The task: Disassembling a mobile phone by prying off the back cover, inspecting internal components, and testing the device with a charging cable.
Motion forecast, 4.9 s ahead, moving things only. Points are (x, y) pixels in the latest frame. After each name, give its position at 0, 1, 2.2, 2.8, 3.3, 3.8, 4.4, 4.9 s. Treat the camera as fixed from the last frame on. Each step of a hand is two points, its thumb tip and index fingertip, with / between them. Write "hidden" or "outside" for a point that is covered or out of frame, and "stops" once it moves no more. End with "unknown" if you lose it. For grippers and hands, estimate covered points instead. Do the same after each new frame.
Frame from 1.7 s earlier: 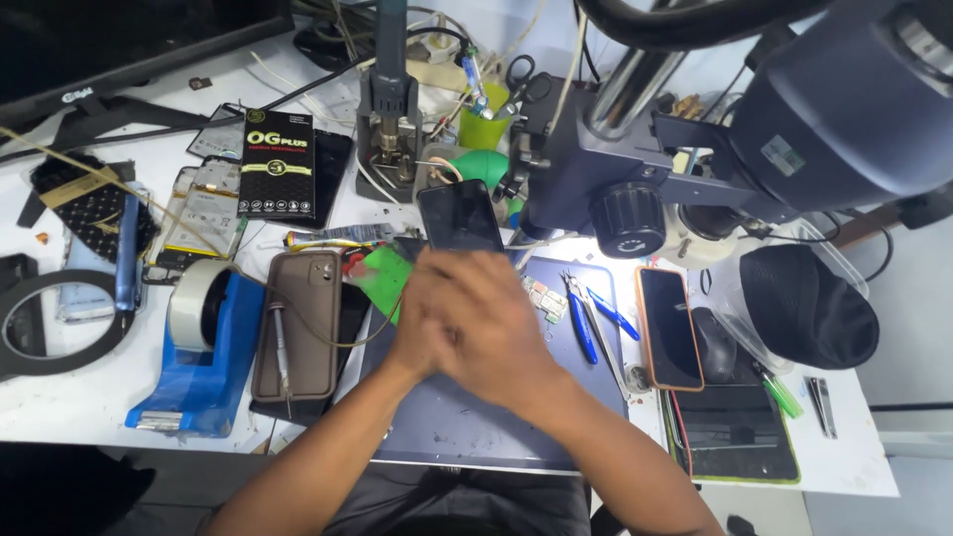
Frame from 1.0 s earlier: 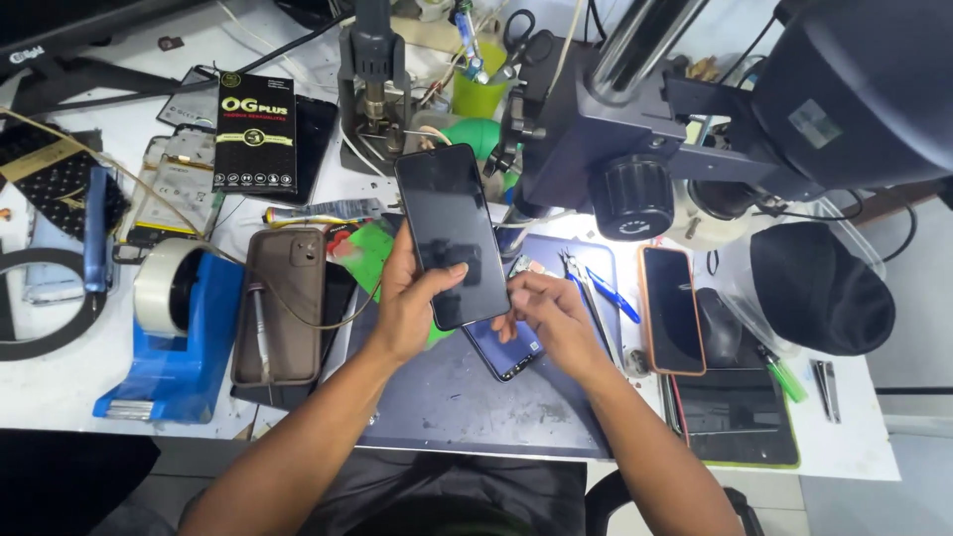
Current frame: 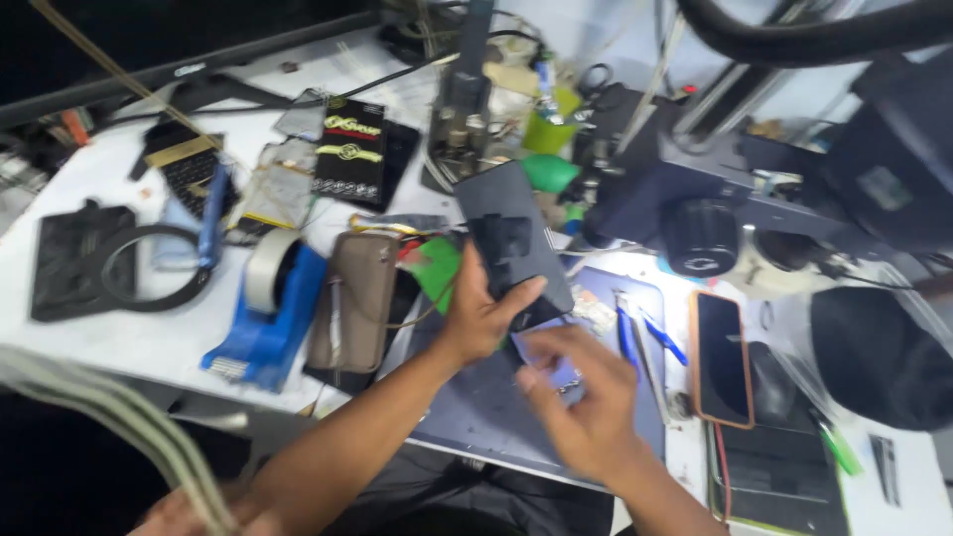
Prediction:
black smartphone: (514, 246) (496, 214) (481, 232) (490, 229) (500, 227) (489, 236) (494, 227) (496, 231)
white charging cable: (127, 417) (342, 248) outside (178, 331) (482, 407) (343, 365) stops
left hand: (538, 283)/(513, 236) (514, 251)/(494, 232) (495, 257)/(467, 218) (501, 253)/(473, 226) (518, 248)/(503, 226) (509, 248)/(497, 237) (520, 255)/(497, 219) (533, 274)/(507, 233)
right hand: (528, 367)/(525, 342) (519, 306)/(521, 294) outside unknown

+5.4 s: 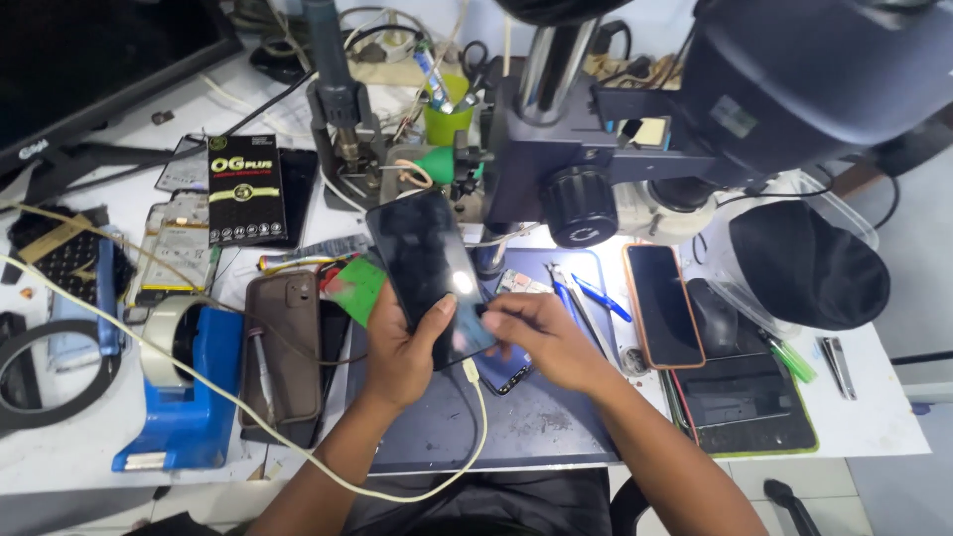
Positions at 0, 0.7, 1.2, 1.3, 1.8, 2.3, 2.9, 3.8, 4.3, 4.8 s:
black smartphone: (432, 277) (391, 274) (376, 272) (376, 269) (368, 270) (390, 273) (406, 282) (419, 289) (415, 297) (420, 297)
white charging cable: (283, 441) (279, 479) (264, 479) (264, 475) (273, 474) (272, 483) (267, 474) (257, 470) (181, 432) (207, 460)
blue phone back cover: (502, 362) (502, 362) (502, 362) (502, 362) (478, 329) (497, 332) stops
left hand: (444, 298)/(429, 269) (379, 298)/(378, 264) (360, 305)/(360, 260) (359, 303)/(358, 258) (353, 301)/(354, 264) (376, 301)/(375, 260) (391, 313)/(388, 259) (398, 319)/(407, 265) (390, 332)/(404, 267) (400, 324)/(408, 268)
right hand: (484, 317)/(480, 330) (538, 309)/(510, 299) (550, 299)/(520, 287) (535, 303)/(514, 293) (515, 343)/(505, 345) (566, 279)/(545, 278) (544, 285)/(539, 277) (539, 287)/(533, 284) (542, 287)/(538, 284) (545, 308)/(540, 305)

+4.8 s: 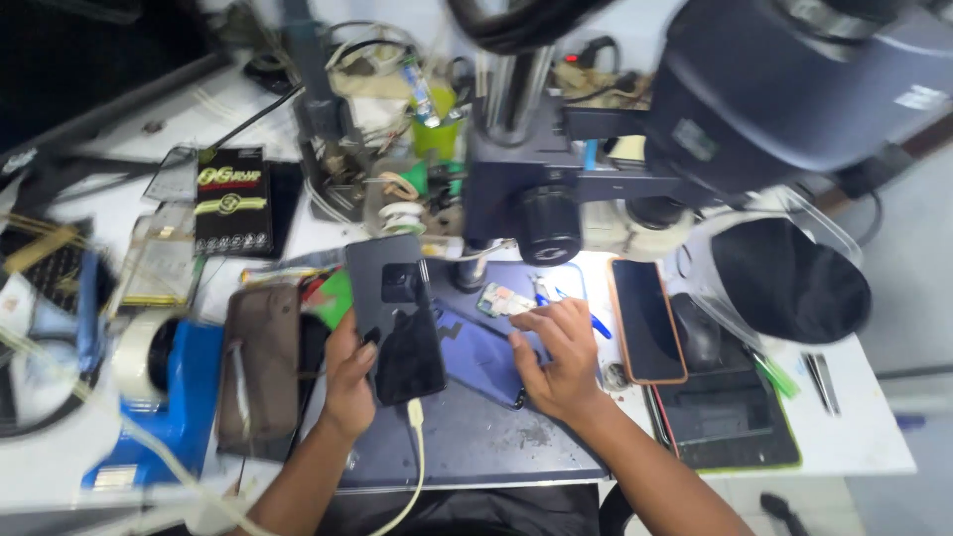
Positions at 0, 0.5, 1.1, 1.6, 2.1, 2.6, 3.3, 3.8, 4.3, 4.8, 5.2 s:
black smartphone: (395, 317) (414, 330) (413, 326) (418, 328) (411, 324) (405, 322) (398, 321) (405, 325) (416, 309) stops
white charging cable: (186, 476) (172, 480) (196, 485) (195, 478) (415, 479) (198, 496) (185, 488) (196, 490) (204, 494) (211, 500) (211, 503)
left hand: (372, 345)/(384, 288) (388, 343)/(407, 299) (392, 346)/(408, 303) (400, 347)/(415, 324) (395, 349)/(411, 303) (389, 342)/(406, 301) (354, 328)/(391, 288) (360, 337)/(388, 279) (371, 320)/(401, 301) (376, 333)/(397, 336) (374, 334)/(397, 337)
right hand: (515, 330)/(513, 327) (502, 324)/(500, 320) (509, 319)/(510, 314) (579, 389)/(583, 359) (705, 407)/(776, 381) (705, 414)/(784, 389) (409, 365)/(412, 315) (427, 380)/(400, 320) (433, 365)/(411, 313) (427, 366)/(408, 316) (434, 357)/(420, 325)

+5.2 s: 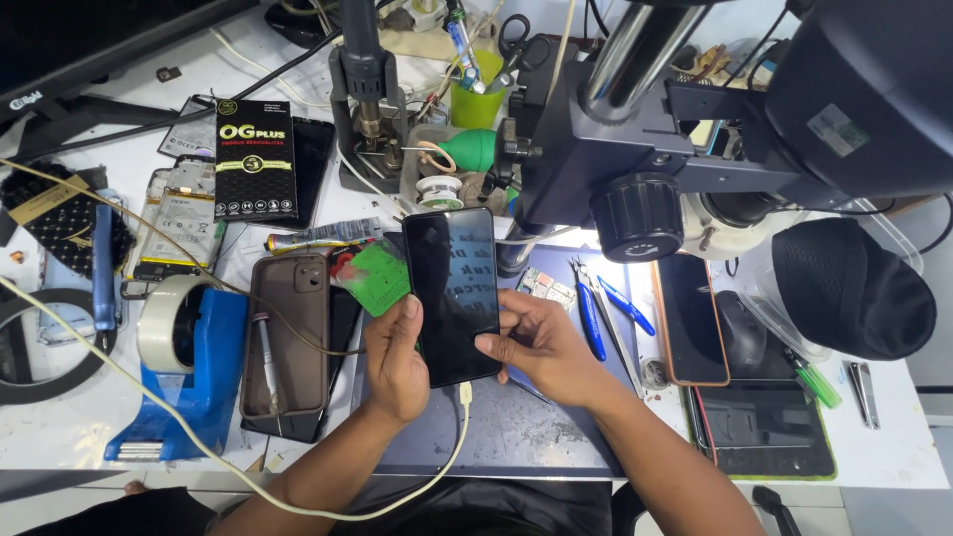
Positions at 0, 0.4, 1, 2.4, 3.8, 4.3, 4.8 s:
white charging cable: (238, 478) (273, 501) (261, 488) (279, 511) (236, 481) stops
left hand: (408, 312)/(432, 316) (443, 300)/(451, 321) (408, 313)/(434, 325) (414, 303)/(446, 300) (411, 314)/(440, 335) (409, 314)/(439, 334) (408, 312)/(440, 318)

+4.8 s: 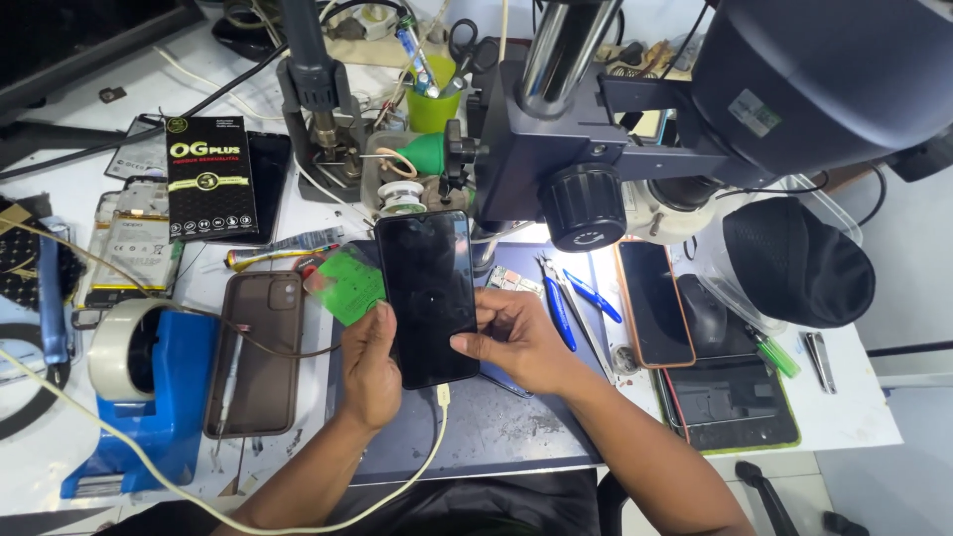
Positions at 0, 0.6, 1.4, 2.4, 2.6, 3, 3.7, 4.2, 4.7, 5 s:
black smartphone: (429, 298) (429, 299) (431, 299) (432, 299) (431, 299) (423, 303) (450, 315) (433, 306) stops
left hand: (375, 318)/(408, 321) (379, 318)/(409, 322) (378, 318)/(410, 329) (378, 311)/(407, 331) (389, 311)/(410, 329) (413, 305)/(419, 332) (398, 318)/(426, 312) (380, 314)/(413, 321) (430, 313)/(431, 327) (436, 317)/(434, 319)
right hand: (450, 344)/(435, 312) (451, 344)/(437, 316) (455, 342)/(440, 316) (453, 342)/(439, 316) (454, 341)/(441, 315) (445, 347)/(430, 321) (482, 292)/(471, 327) (458, 307)/(454, 319) (459, 305)/(452, 306) (460, 303)/(453, 304)

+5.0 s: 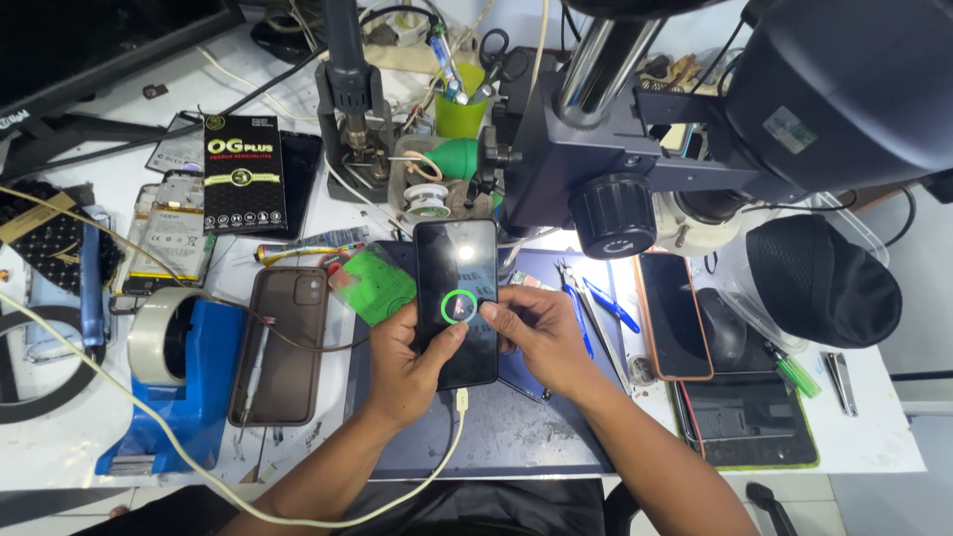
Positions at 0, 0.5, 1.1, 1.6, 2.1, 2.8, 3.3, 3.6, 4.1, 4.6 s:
black smartphone: (457, 304) (455, 305) (411, 272) (407, 267) (409, 268) (412, 267) (415, 264) (421, 275) (433, 280) (442, 273)
white charging cable: (226, 487) (226, 492) (234, 468) (231, 450) (235, 448) (234, 450) (233, 450) (211, 474) (219, 477) (226, 480)
left hand: (462, 318)/(459, 320) (463, 323)/(458, 320) (429, 303)/(423, 292) (436, 307)/(417, 278) (439, 309)/(421, 284) (438, 313)/(421, 280) (427, 306)/(413, 266) (386, 295)/(396, 262) (400, 312)/(404, 264) (432, 325)/(448, 311)
right hand: (484, 306)/(477, 307) (481, 308)/(475, 308) (462, 344)/(499, 320) (457, 350)/(472, 344) (460, 345)/(474, 343) (457, 349)/(476, 351) (455, 354)/(473, 349) (470, 335)/(483, 341) (479, 342)/(468, 323) (495, 347)/(490, 318)

